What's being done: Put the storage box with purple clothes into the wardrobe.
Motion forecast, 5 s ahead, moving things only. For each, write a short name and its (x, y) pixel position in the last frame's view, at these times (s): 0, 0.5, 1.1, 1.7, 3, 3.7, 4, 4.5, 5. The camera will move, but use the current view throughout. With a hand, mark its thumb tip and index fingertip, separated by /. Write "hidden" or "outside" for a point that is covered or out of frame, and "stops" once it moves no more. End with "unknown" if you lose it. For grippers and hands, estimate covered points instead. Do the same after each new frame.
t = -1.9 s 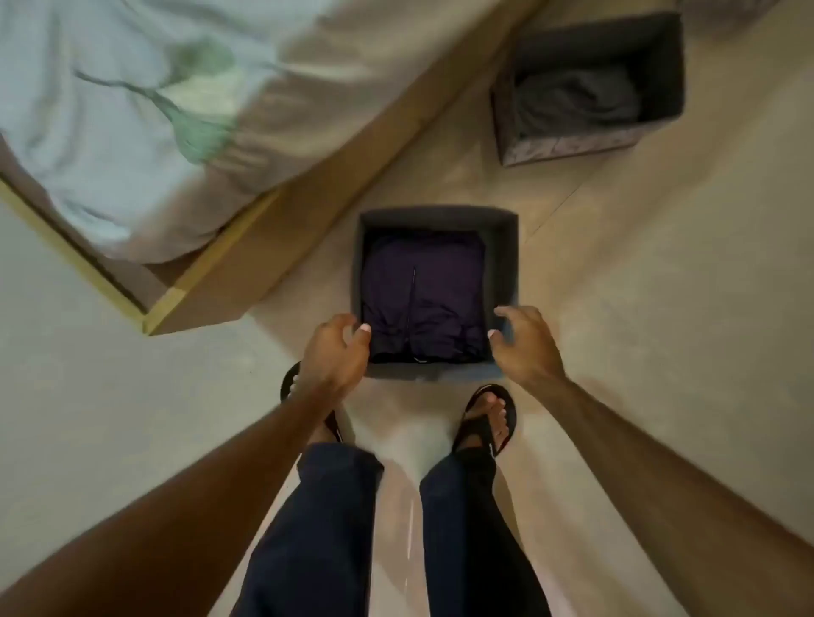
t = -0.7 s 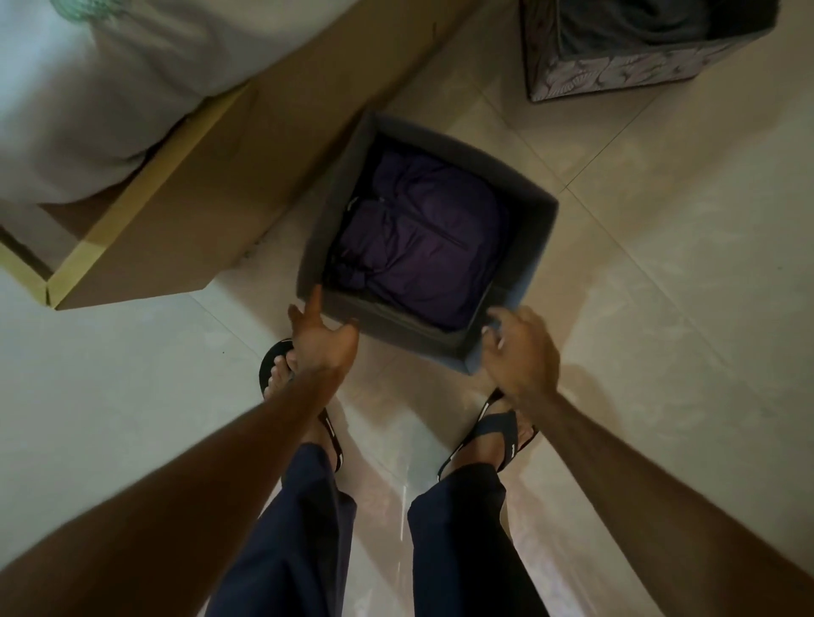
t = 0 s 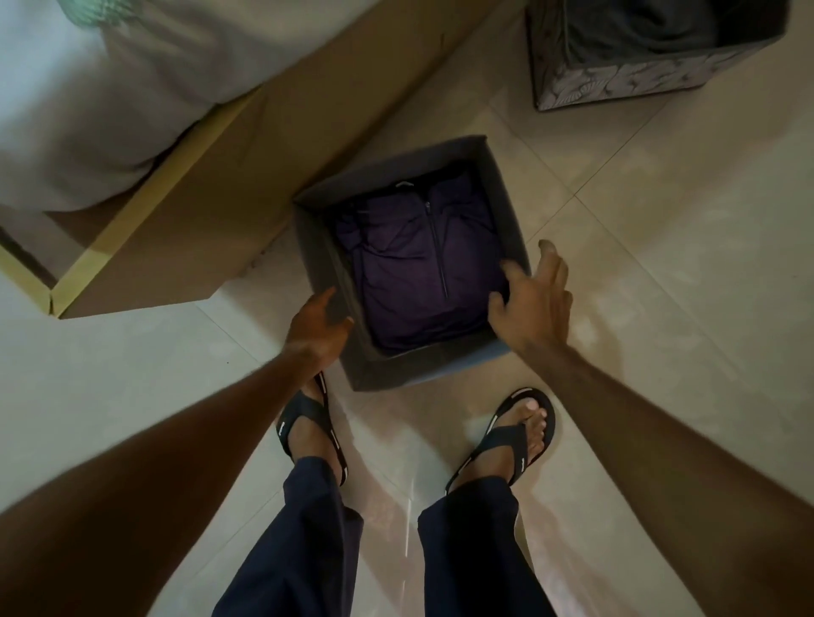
storage box with purple clothes: (415, 262) (458, 293) hidden hidden hidden hidden hidden hidden hidden
left hand: (351, 314)/(330, 285) (328, 339)/(332, 281) unknown
right hand: (499, 298)/(507, 270) (583, 344)/(568, 332) unknown

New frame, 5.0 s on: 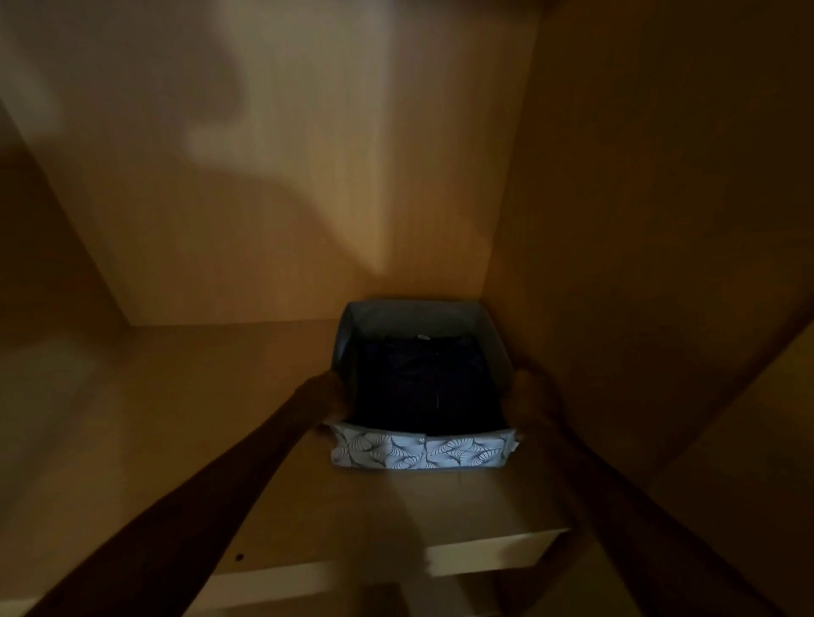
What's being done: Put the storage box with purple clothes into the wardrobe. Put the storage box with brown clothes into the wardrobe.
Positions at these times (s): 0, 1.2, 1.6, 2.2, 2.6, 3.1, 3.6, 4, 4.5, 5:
storage box with purple clothes: (421, 387) (436, 345) (424, 359) stops
left hand: (344, 410)/(335, 413) (373, 390)/(368, 366) (334, 446)/(334, 433) outside unknown
right hand: (511, 395)/(520, 381) (504, 380)/(513, 362) (423, 429)/(420, 417) outside unknown

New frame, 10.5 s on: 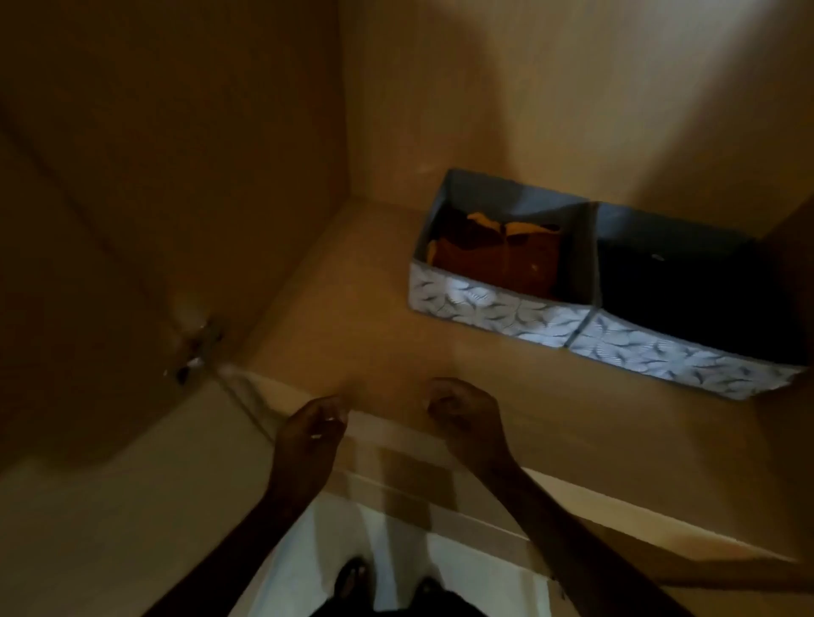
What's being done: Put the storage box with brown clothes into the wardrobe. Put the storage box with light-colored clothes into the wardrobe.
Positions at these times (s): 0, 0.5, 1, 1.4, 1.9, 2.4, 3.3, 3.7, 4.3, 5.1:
storage box with light-colored patterned clothes: outside outside outside outside outside outside outside outside outside (337, 343)
left hand: (342, 423)/(349, 411) outside outside outside outside outside outside outside outside (316, 371)/(311, 365)
right hand: (431, 404)/(425, 395) (304, 590)/(289, 569) outside outside outside outside outside outside (360, 488)/(320, 472) (377, 266)/(348, 233)

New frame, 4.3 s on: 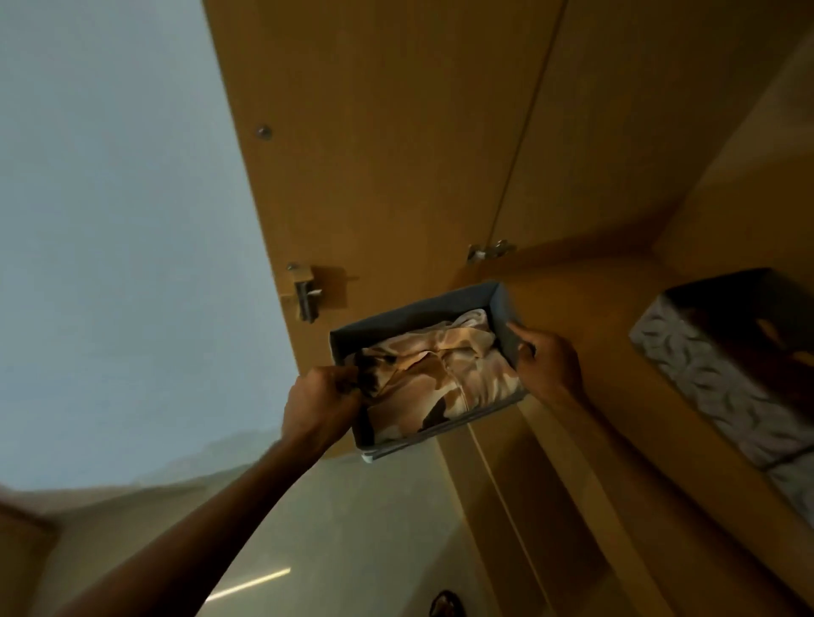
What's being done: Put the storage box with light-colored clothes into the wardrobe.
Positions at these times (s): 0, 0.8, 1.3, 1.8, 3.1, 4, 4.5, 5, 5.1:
storage box with light-colored patterned clothes: (430, 370) (567, 295) (590, 277) (621, 261) (646, 253) (642, 260) (642, 260) hidden hidden
left hand: (356, 393)/(368, 377) (552, 279)/(549, 280) (554, 269)/(565, 269) (574, 257)/(586, 243) (587, 262)/(608, 229) (520, 277)/(529, 270) (376, 383)/(374, 372) outside outside
right hand: (527, 341)/(514, 319) (634, 273)/(631, 242) (596, 282)/(605, 276) (617, 287)/(628, 287) (649, 272)/(655, 275) (565, 283)/(565, 279) (425, 356)/(423, 352) (180, 527)/(182, 519) (86, 612)/(90, 601)

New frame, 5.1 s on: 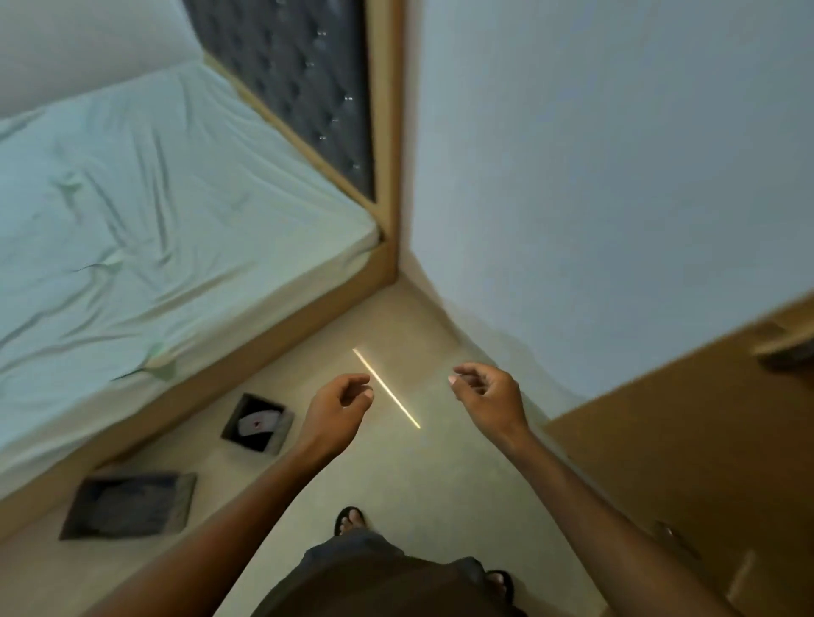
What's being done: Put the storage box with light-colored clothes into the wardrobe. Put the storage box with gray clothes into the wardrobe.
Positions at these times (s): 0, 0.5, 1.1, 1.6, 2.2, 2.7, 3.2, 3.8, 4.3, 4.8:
storage box with gray clothes: (128, 505) (128, 505) (128, 505) (128, 505) (104, 517) outside (63, 429) (355, 395) (531, 408) (737, 604)
left hand: (370, 391)/(372, 377) (130, 422)/(131, 415) outside (54, 551)/(59, 547) (86, 545)/(92, 542) outside outside (293, 384)/(324, 352) (480, 355)/(523, 347) (711, 497)/(776, 527)
right hand: (451, 380)/(453, 375) (201, 361)/(203, 357) outside/(1, 468) (75, 499)/(84, 497) (128, 488)/(132, 489) (28, 448)/(34, 457) (110, 431)/(116, 419) (394, 441)/(396, 420) (545, 473)/(561, 465) outside

